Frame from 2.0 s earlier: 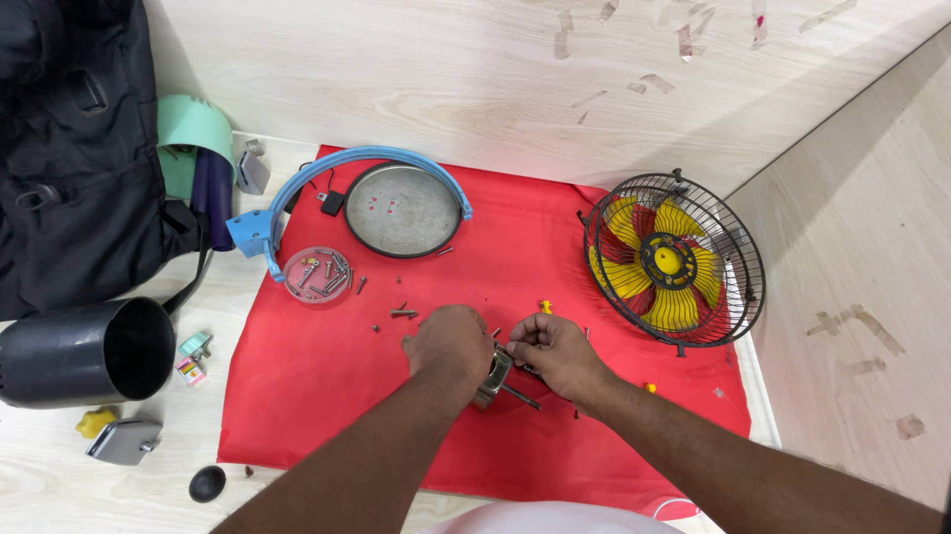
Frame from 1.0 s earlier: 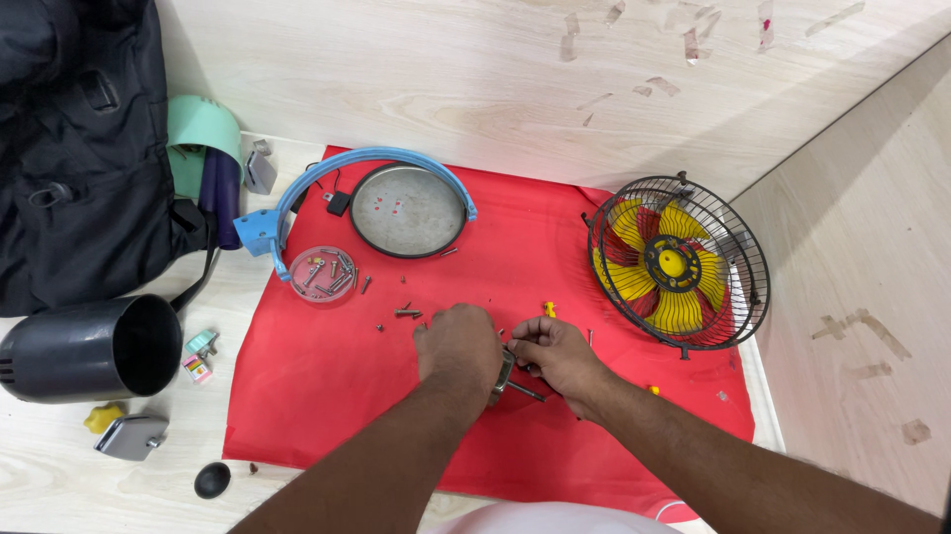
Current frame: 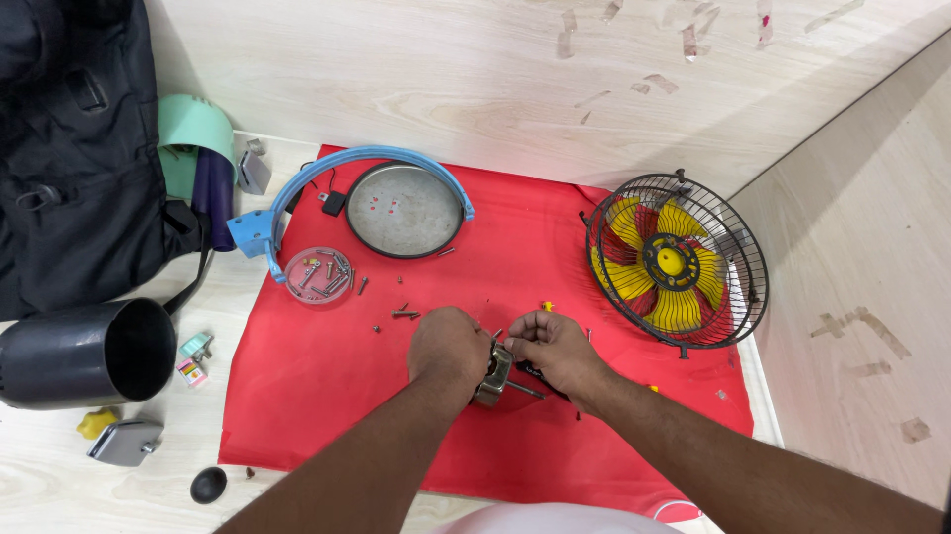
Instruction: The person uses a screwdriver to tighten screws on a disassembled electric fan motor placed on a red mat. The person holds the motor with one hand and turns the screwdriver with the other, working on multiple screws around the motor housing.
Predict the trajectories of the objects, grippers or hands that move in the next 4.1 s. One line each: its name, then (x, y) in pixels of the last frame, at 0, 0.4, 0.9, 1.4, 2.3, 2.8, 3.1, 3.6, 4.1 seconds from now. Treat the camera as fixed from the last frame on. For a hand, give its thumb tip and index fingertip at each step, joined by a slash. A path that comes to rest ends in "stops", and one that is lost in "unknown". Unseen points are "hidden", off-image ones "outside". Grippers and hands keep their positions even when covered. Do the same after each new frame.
left hand: (484, 337)/(475, 338) (477, 330)/(474, 337) (462, 327)/(453, 335) (465, 334)/(454, 339) (471, 334)/(443, 340) (471, 337)/(441, 344) (471, 338)/(450, 343) (469, 336)/(444, 343) (472, 335)/(456, 345)

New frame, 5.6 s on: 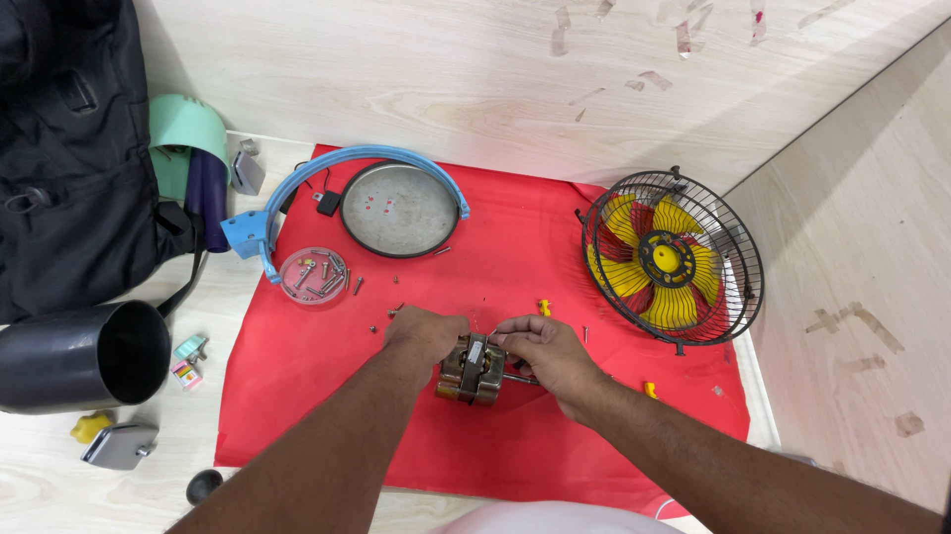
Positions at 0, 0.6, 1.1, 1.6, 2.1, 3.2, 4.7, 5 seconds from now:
metal fan motor with shaft: (471, 369) (472, 371) (473, 371) (472, 372) (476, 373) (482, 360) (475, 359) (457, 355)
black-handled screwdriver: (522, 366) (522, 366) (522, 366) (522, 366) (522, 366) (522, 366) (554, 357) (564, 323)
left hand: (461, 331)/(441, 339) (460, 332)/(442, 344) (459, 333)/(449, 340) (461, 334)/(454, 341) (463, 337)/(458, 337) (502, 390)/(466, 338) (492, 382)/(460, 338) (474, 361)/(429, 320)
right hand: (498, 339)/(497, 338) (499, 339)/(498, 338) (499, 339)/(499, 338) (499, 340)/(497, 339) (502, 340)/(499, 338) (513, 336)/(497, 339) (563, 386)/(579, 381) (571, 355)/(582, 360)

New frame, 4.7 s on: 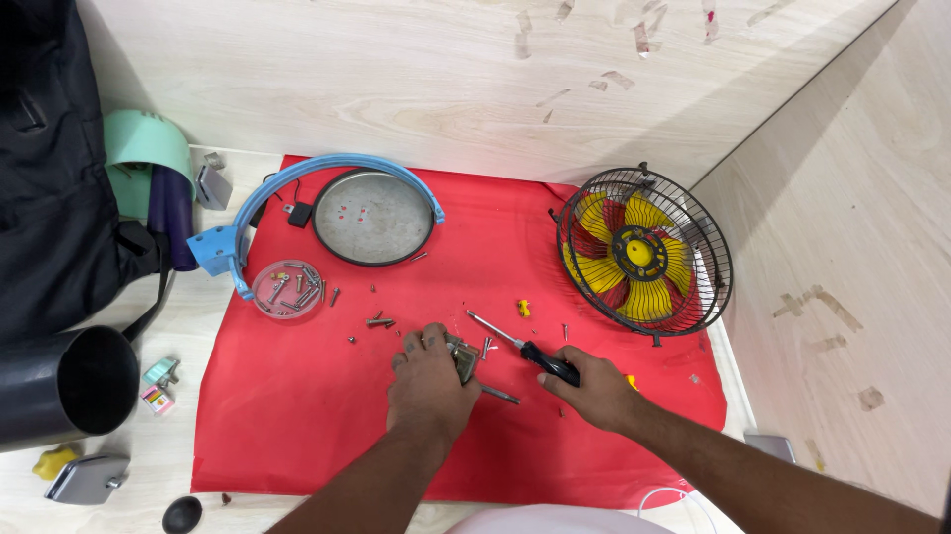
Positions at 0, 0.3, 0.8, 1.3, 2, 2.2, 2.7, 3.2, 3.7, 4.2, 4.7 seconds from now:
metal fan motor with shaft: (453, 360) (435, 357) (418, 287) (410, 291) (407, 315) (408, 351) (417, 373) stops
black-handled screwdriver: (532, 353) (539, 319) (532, 269) (512, 275) (503, 297) (504, 317) (499, 349) (499, 340) stops
left hand: (471, 382)/(438, 340) (453, 362)/(406, 324) (437, 290)/(390, 253) (427, 295)/(385, 257) (424, 321)/(383, 284) (428, 357)/(382, 316) (433, 376)/(386, 341) stops
right hand: (542, 381)/(557, 375) (548, 351)/(559, 355) (566, 305)/(562, 273) (548, 303)/(542, 267) (552, 326)/(556, 289) (546, 340)/(548, 306) (535, 373)/(546, 328) (543, 359)/(548, 324) (539, 337)/(554, 337) (530, 326)/(538, 313) (530, 351)/(546, 315)

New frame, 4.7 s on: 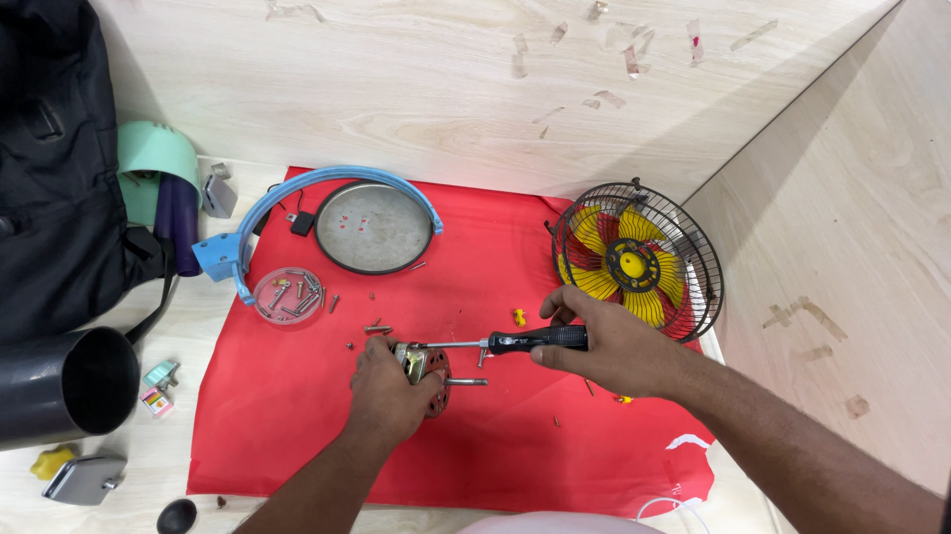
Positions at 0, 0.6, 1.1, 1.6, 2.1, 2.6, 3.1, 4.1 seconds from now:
left hand: (438, 379)/(389, 343) (436, 374)/(384, 342) (441, 379)/(382, 335) (441, 380)/(389, 338) (442, 380)/(394, 339) (444, 381)/(394, 340) (446, 381)/(400, 335) (448, 392)/(421, 340)
right hand: (533, 355)/(547, 321) (538, 358)/(547, 336) (536, 340)/(545, 344) (530, 357)/(542, 346) (539, 375)/(542, 338) (541, 360)/(547, 343) (540, 359)/(546, 342) (542, 349)/(548, 318)

